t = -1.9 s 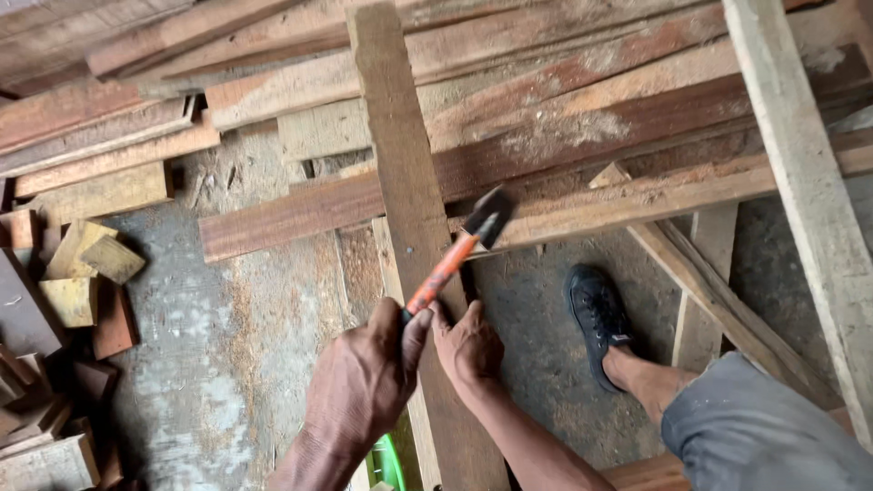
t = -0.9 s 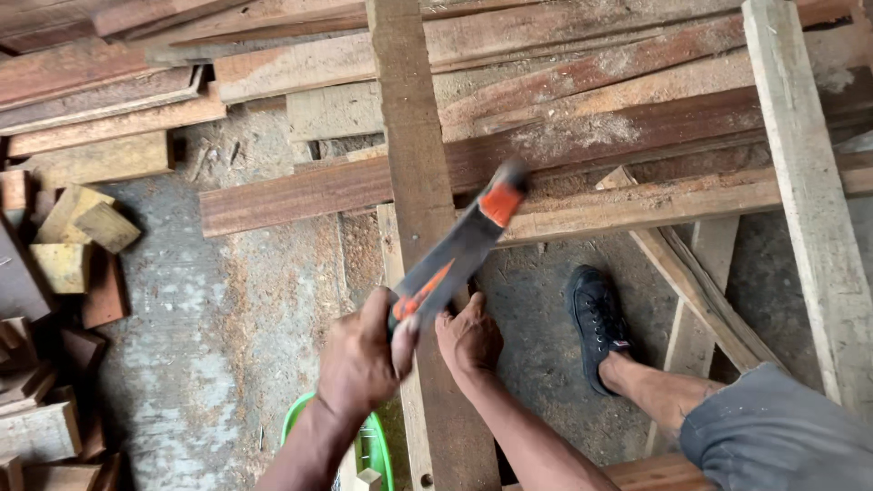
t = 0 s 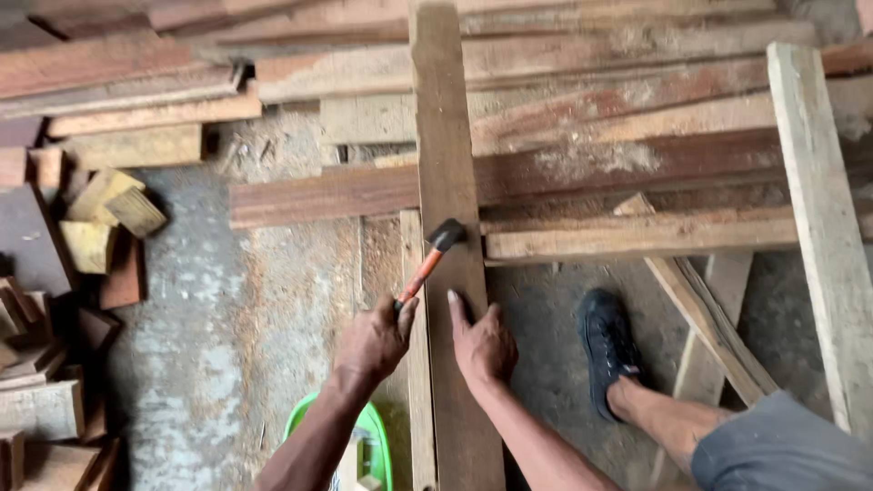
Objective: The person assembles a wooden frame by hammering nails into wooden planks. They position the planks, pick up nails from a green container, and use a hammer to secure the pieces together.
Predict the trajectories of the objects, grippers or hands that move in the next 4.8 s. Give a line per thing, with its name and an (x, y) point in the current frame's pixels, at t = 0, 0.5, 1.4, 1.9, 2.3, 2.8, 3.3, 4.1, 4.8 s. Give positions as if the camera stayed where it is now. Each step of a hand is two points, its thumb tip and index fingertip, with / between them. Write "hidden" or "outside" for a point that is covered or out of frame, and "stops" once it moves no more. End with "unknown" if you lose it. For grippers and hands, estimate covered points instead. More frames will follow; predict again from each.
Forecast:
orange-handled claw hammer: (423, 273) (425, 268) (369, 468) outside outside outside outside outside outside
steel nail: hidden hidden hidden hidden hidden (338, 456) outside outside outside
left hand: (416, 303)/(393, 321) (420, 305)/(411, 322) outside outside outside outside outside outside outside
right hand: (450, 293)/(479, 322) (450, 294)/(477, 322) (398, 362)/(412, 345) (358, 416)/(347, 417) (357, 420)/(355, 427) (334, 470)/(329, 457) outside outside (427, 483)/(422, 490)

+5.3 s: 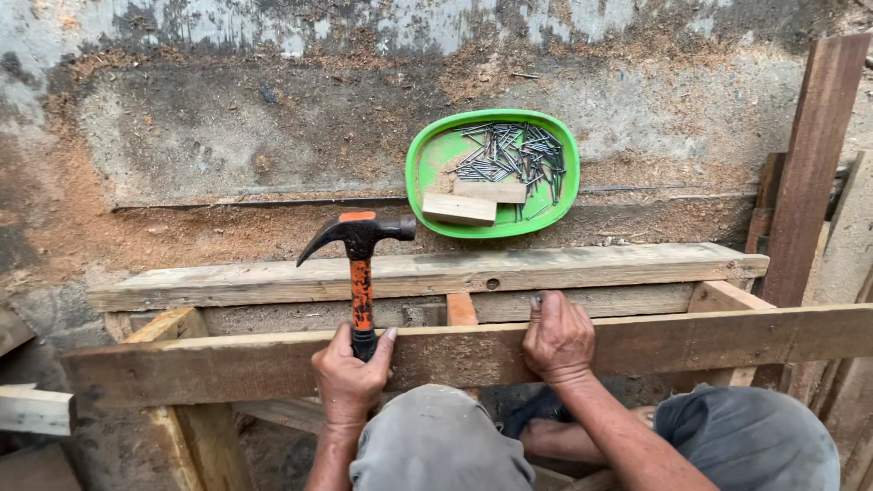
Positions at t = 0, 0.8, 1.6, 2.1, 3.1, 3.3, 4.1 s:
orange-handled claw hammer: (362, 297) (362, 294) (356, 308) (385, 377) (426, 439) (422, 423) (421, 430)
steel nail: (531, 305) (536, 311) (492, 363) (475, 359) hidden hidden hidden
left hand: (392, 330)/(371, 350) (388, 332)/(373, 345) (386, 343)/(375, 361) (395, 428)/(382, 433) (420, 486)/(392, 485) (415, 470)/(388, 472) (413, 474)/(388, 472)
right hand: (539, 303)/(540, 312) (532, 312)/(538, 311) (490, 362)/(485, 360) (471, 358)/(469, 357) (485, 352)/(472, 345) (481, 351)/(472, 349) (531, 305)/(531, 320)

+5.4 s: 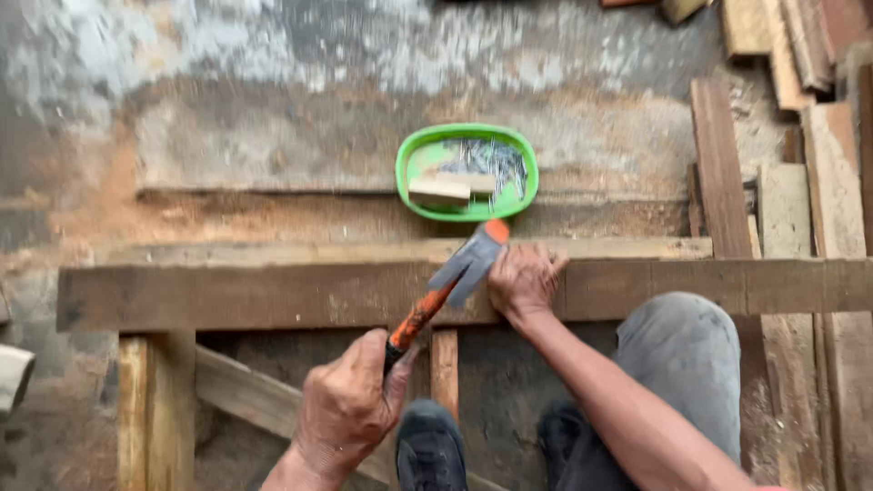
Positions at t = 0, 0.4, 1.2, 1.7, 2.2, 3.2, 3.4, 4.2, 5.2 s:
orange-handled claw hammer: (420, 316) (407, 328) (407, 353) (402, 362) (383, 330) (367, 366) (404, 398) (411, 398) (398, 383)
steel nail: hidden hidden hidden hidden (483, 257) (449, 310) (448, 310) (445, 308) hidden
left hand: (410, 357)/(388, 340) (402, 363)/(381, 363) (409, 384)/(384, 379) (406, 388)/(386, 385) (392, 362)/(387, 387) (372, 394)/(366, 398) (402, 424)/(383, 421) (406, 423)/(382, 429) (399, 406)/(377, 416)
right hand: (503, 252)/(505, 270) (500, 243)/(506, 266) (501, 186)/(514, 191) (514, 183)/(515, 183) (478, 261)/(476, 258) (451, 309)/(443, 307) (445, 317)/(444, 309) (447, 315)/(443, 308) (516, 254)/(530, 237)

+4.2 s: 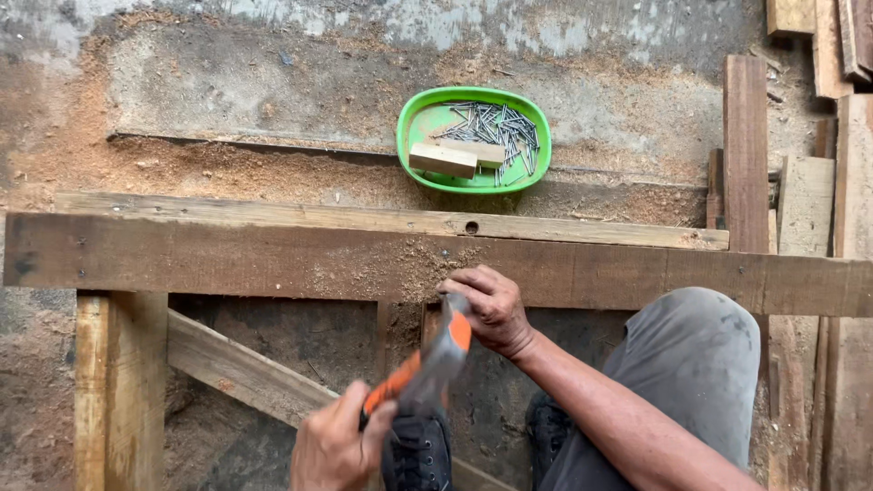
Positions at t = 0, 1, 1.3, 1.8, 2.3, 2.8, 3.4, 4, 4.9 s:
orange-handled claw hammer: (398, 382) (384, 364) (382, 399) (374, 360) (373, 414) (401, 343) (396, 331) (392, 316) (402, 283)
left hand: (391, 409)/(364, 413) (384, 390)/(359, 399) (374, 423)/(359, 419) (369, 387)/(356, 394) (362, 405)/(357, 416) (390, 374)/(363, 383) (387, 363)/(360, 373) (397, 347)/(393, 331) (396, 306)/(354, 297)
right hand: (444, 296)/(440, 288) (527, 234)/(543, 218) (529, 222)/(539, 231) (532, 218)/(539, 233) (531, 223)/(537, 237) (533, 223)/(537, 236) (532, 222)/(535, 237) (532, 224)/(535, 241) (537, 226)/(542, 240)

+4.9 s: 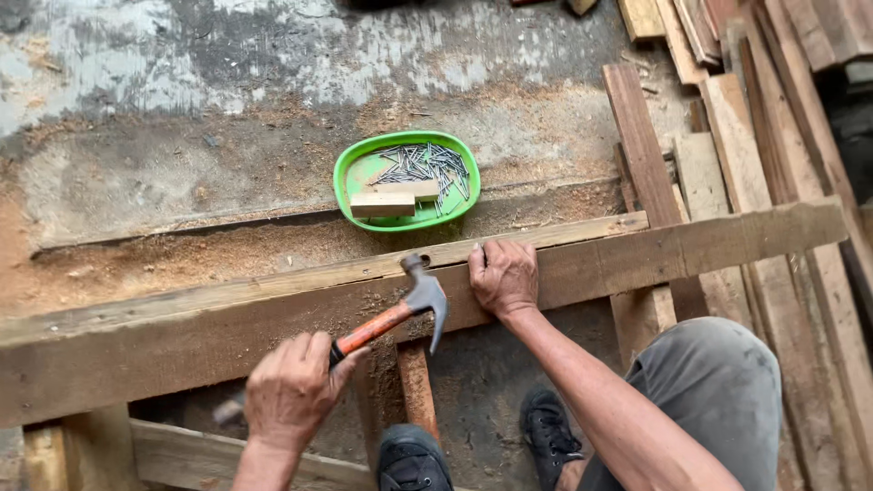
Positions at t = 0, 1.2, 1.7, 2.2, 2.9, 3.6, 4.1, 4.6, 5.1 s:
orange-handled claw hammer: (366, 333) (333, 324) (333, 324) (333, 324) (333, 324) (333, 324) hidden hidden hidden
left hand: (364, 357)/(322, 359) outside outside outside outside outside outside outside outside
right hand: (478, 250)/(486, 262) (462, 243)/(479, 256) (558, 404)/(587, 404) outside outside outside outside outside outside

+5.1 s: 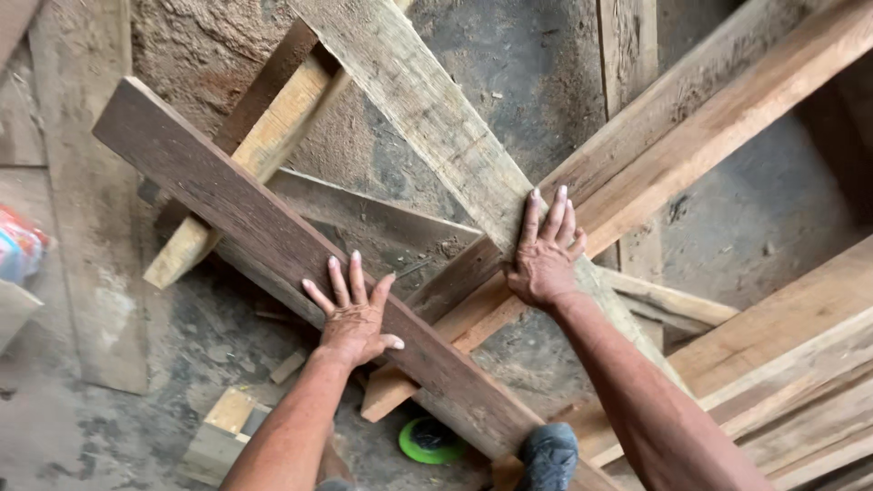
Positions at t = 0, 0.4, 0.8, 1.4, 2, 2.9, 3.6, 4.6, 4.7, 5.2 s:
dark reddish-brown plank: (402, 341) (402, 341) (428, 356) (432, 356) (432, 354) (436, 356) (383, 390) (386, 400) stops
yellow-handled hammer: hidden hidden hidden hidden hidden (350, 393) (350, 393) (350, 393) (353, 383) (353, 372)
left hand: (400, 343)/(389, 276) (396, 346)/(388, 275) (392, 345)/(385, 277) (396, 345)/(390, 277) (395, 341)/(390, 269) (355, 312)/(395, 312) (305, 356)/(338, 349) (334, 374)/(348, 368) (336, 364)/(351, 359) (331, 354)/(337, 346)
right hand: (500, 270)/(535, 191) (499, 294)/(545, 266) (487, 366)/(487, 372) (483, 365)/(488, 371) (484, 370)/(489, 370) (456, 401)/(495, 383) (411, 431)/(440, 415) (427, 456)/(430, 457) (432, 445)/(438, 443) (429, 446)/(432, 443)

